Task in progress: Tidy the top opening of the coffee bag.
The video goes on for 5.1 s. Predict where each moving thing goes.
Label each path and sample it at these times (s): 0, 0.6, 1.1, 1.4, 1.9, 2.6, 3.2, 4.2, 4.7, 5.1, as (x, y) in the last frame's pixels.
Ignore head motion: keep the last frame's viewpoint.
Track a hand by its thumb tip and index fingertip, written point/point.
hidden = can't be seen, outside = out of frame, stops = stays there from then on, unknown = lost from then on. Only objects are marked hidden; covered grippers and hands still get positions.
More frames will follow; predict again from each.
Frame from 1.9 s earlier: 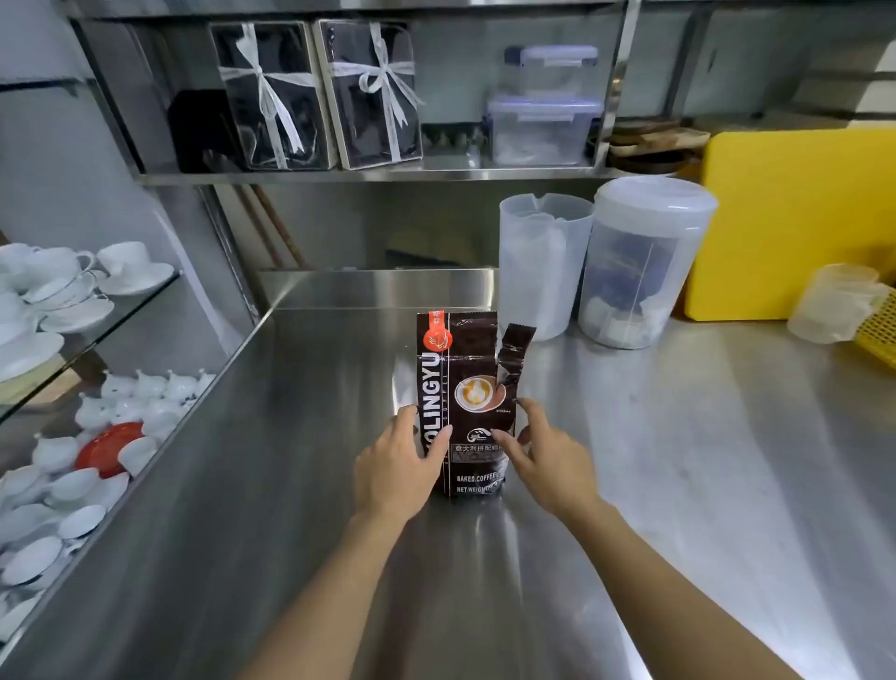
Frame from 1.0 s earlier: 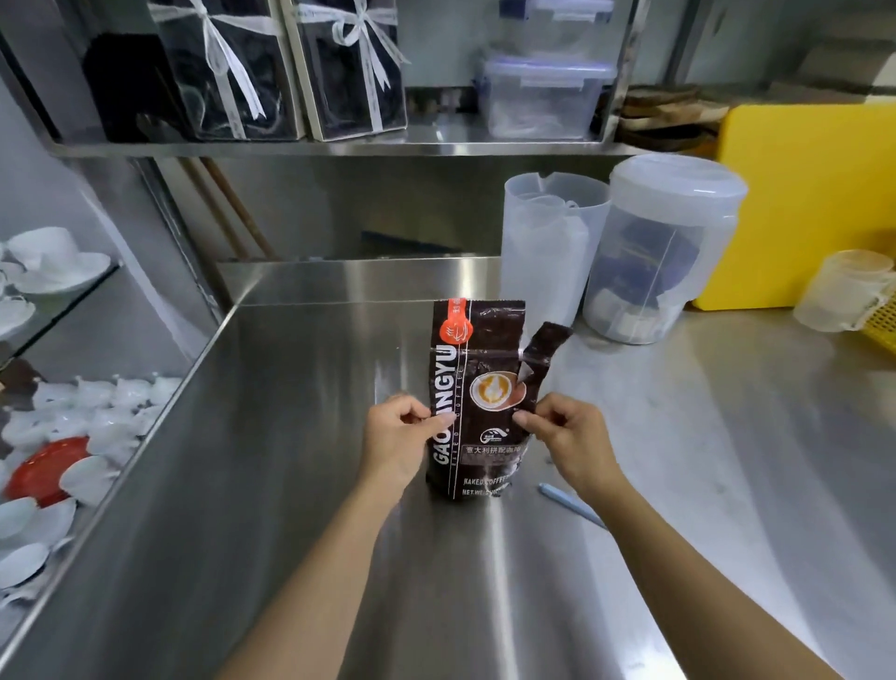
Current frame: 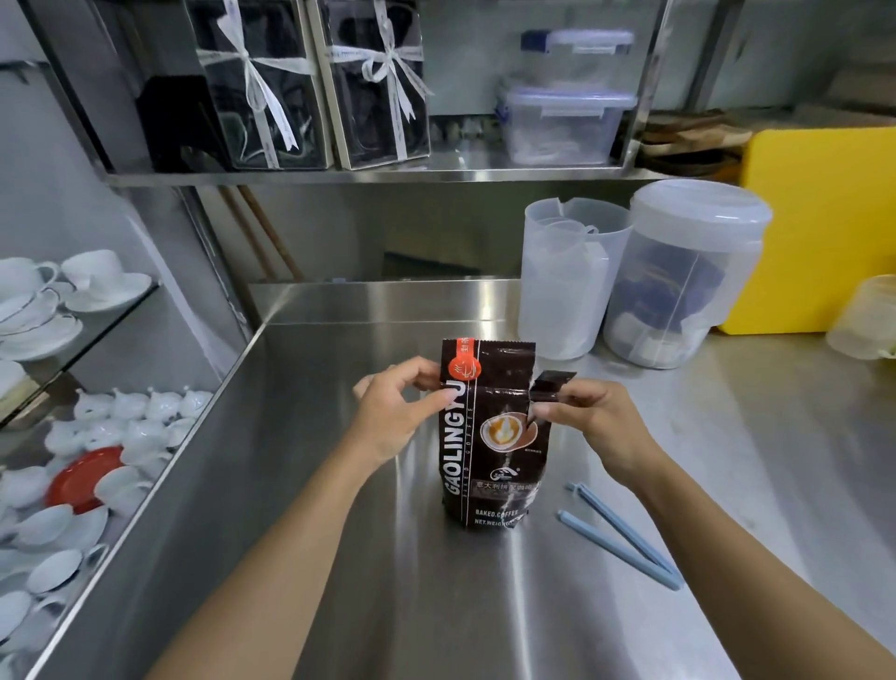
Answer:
dark brown coffee bag: (493, 432) (487, 431) (465, 431) (453, 431) (467, 432) (477, 458) (476, 445) (484, 467) stops
left hand: (464, 389)/(457, 382) (464, 413)/(460, 418) (478, 472)/(455, 502) (464, 477)/(456, 510) (481, 482)/(472, 515) (463, 446)/(455, 428) (461, 412)/(428, 426) (425, 408)/(445, 397) (462, 400)/(448, 396) (461, 404)/(454, 395)
right hand: (530, 411)/(550, 420) (498, 394)/(514, 412) (491, 460)/(492, 440) (493, 455)/(498, 468) (509, 468)/(520, 470) (513, 485)/(495, 454) (494, 422)/(508, 427) (529, 405)/(518, 390) (540, 407)/(518, 409) (526, 407)/(525, 368)

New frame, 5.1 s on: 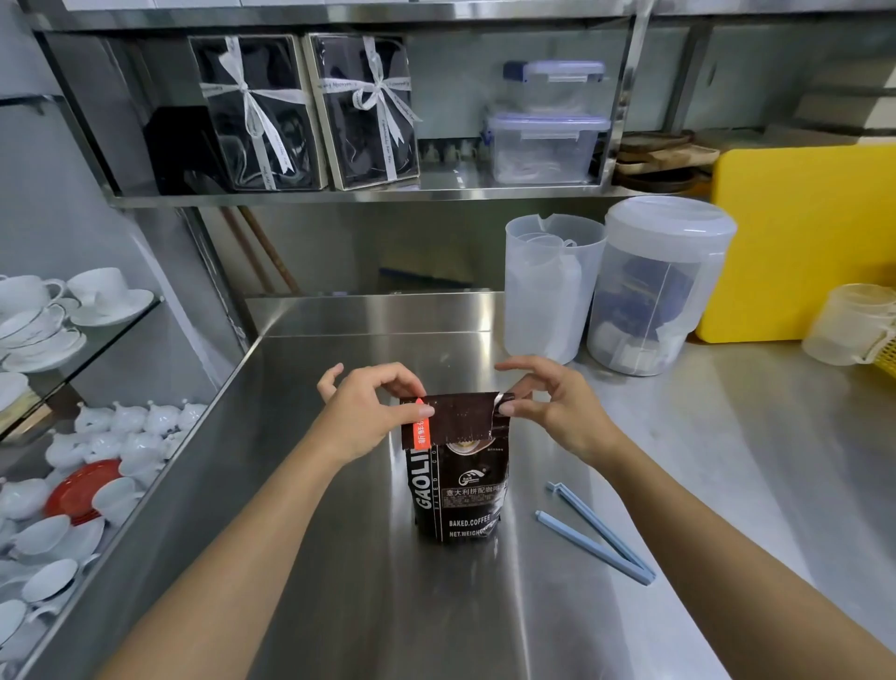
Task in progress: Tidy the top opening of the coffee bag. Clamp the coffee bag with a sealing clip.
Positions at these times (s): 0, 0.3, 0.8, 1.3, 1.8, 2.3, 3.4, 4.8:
light blue sealing clip: (596, 536) (596, 536) (596, 536) (596, 536) (596, 536) (596, 536) (590, 530) (481, 434)
left hand: (435, 403)/(428, 395) (436, 412)/(436, 410) (433, 405)/(433, 403) (442, 405)/(438, 401) (470, 393)/(454, 400) (433, 377)/(431, 382) (416, 407)/(423, 406) (410, 414)/(420, 416)
right hand: (497, 407)/(493, 368) (496, 408)/(490, 391) (488, 401)/(486, 391) (488, 401)/(487, 402) (498, 394)/(501, 397) (497, 389)/(501, 393) (598, 548)/(598, 537) (515, 441)/(518, 423)

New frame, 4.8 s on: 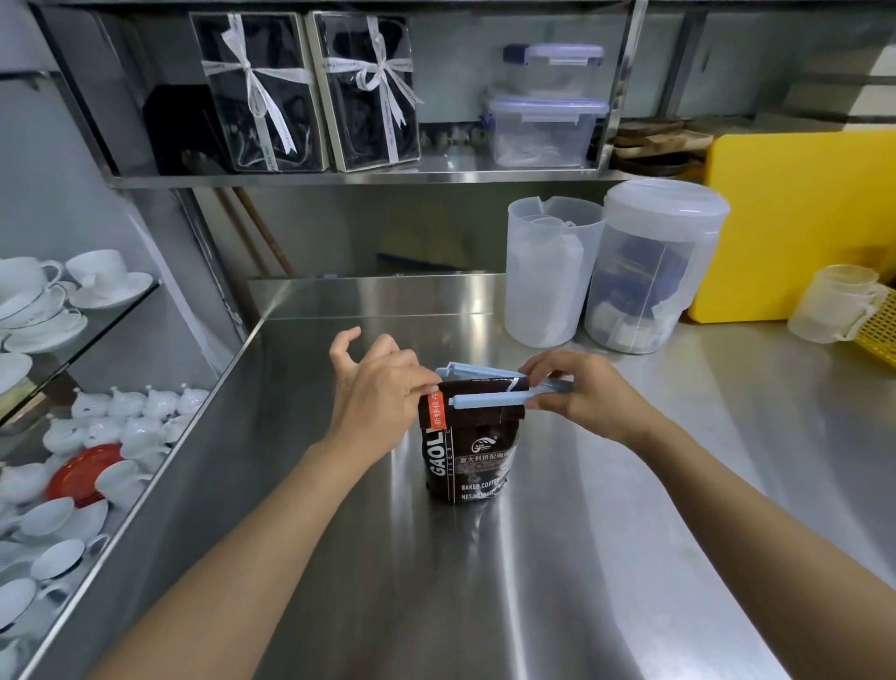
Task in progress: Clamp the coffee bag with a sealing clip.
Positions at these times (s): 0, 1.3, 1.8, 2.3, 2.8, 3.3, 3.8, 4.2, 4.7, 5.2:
dark brown coffee bag: (470, 440) (465, 439) (461, 438) (459, 437) (461, 439) (461, 438) (464, 439) (461, 437) (468, 446) (484, 471)
light blue sealing clip: (504, 387) (460, 383) (451, 382) (444, 381) (445, 383) (452, 379) (459, 375) (449, 372) (474, 395) (495, 444)
left hand: (426, 380)/(436, 383) (430, 365)/(437, 378) (429, 359)/(442, 371) (442, 387)/(429, 373) (436, 389)/(422, 380) (447, 363)/(443, 372) (437, 360)/(441, 379) (447, 389)/(437, 379) (439, 415)/(436, 408) (471, 454)/(454, 448)
right hand: (525, 405)/(529, 387) (475, 395)/(461, 357) (476, 389)/(467, 374) (472, 386)/(464, 366) (464, 393)/(467, 375) (464, 388)/(472, 375) (464, 385)/(467, 373) (461, 380)/(461, 373) (482, 407)/(491, 392) (501, 441)/(505, 435)

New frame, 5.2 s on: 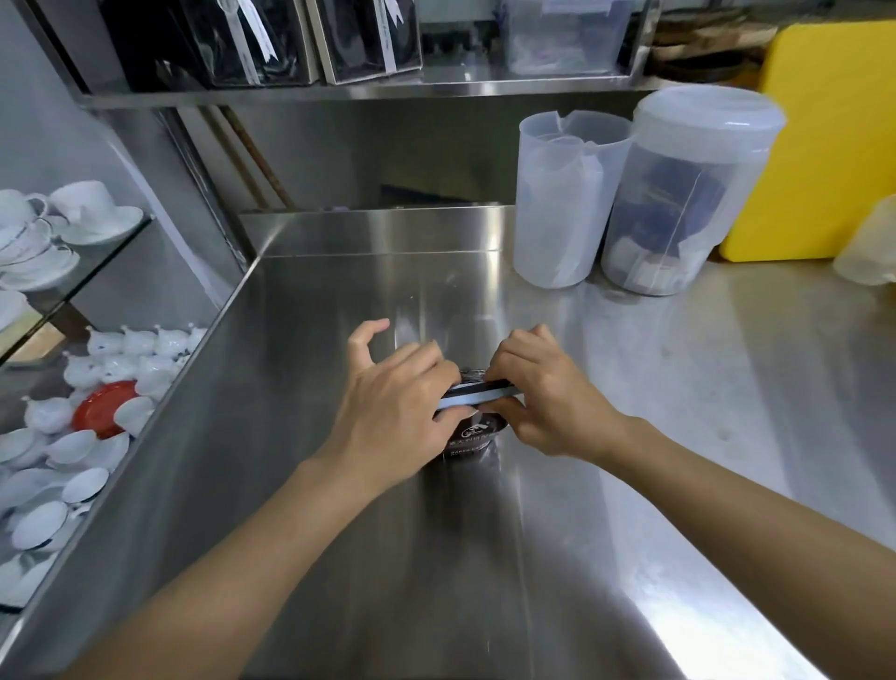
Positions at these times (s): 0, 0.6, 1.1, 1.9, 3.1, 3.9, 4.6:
dark brown coffee bag: (473, 421) (470, 430) (452, 427) (444, 426) (428, 417) (432, 414) (452, 411)
light blue sealing clip: (476, 397) (482, 421) (457, 413) (440, 401) (464, 380) stops
left hand: (458, 403)/(440, 396) (451, 420)/(444, 428) (420, 423)/(405, 413) (424, 405)/(412, 408) (396, 389)/(372, 419) (357, 411)/(375, 417) (370, 397)/(380, 409)
right hand: (494, 390)/(498, 383) (493, 416)/(494, 401) (495, 418)/(494, 392) (454, 389)/(454, 383) (439, 386)/(436, 381) (421, 395)/(428, 367) (471, 407)/(471, 351)

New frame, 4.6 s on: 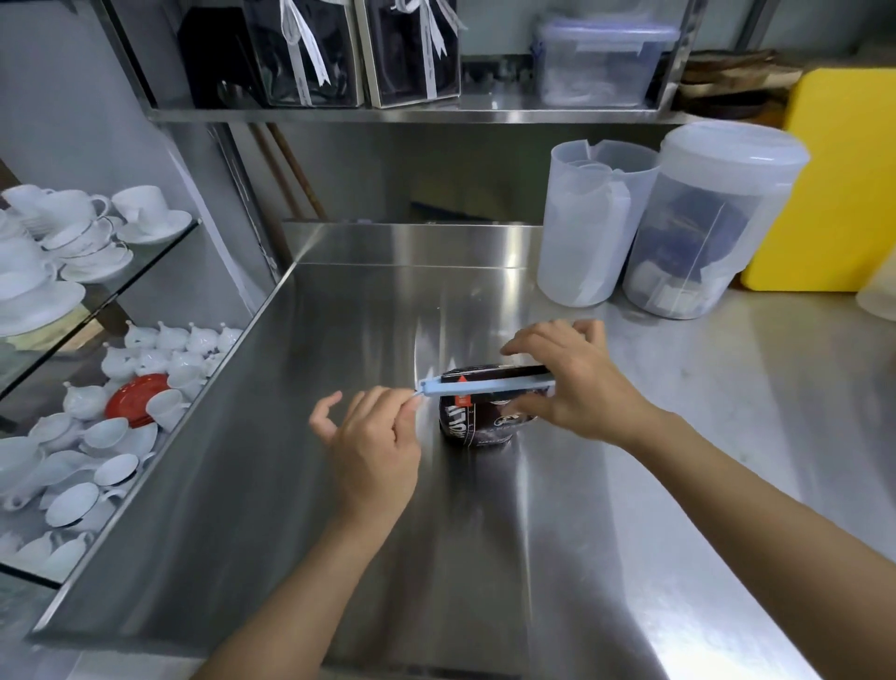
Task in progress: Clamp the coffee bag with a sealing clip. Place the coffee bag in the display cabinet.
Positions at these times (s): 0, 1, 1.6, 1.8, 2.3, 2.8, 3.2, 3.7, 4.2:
dark brown coffee bag: (483, 409) (486, 365) (486, 359) (486, 362) (455, 327) outside hidden hidden hidden
light blue sealing clip: (497, 384) (476, 305) (475, 294) (478, 297) (435, 244) outside hidden hidden hidden
left hand: (409, 391)/(416, 403) (424, 330)/(413, 318) (464, 384)/(457, 365) (468, 417)/(451, 360) (433, 396)/(401, 330) (40, 530)/outside unknown
right hand: (501, 406)/(504, 355) (519, 356)/(522, 359) (500, 419)/(518, 356) (503, 439)/(517, 357) (466, 409)/(501, 327) (146, 522)/(81, 330) unknown

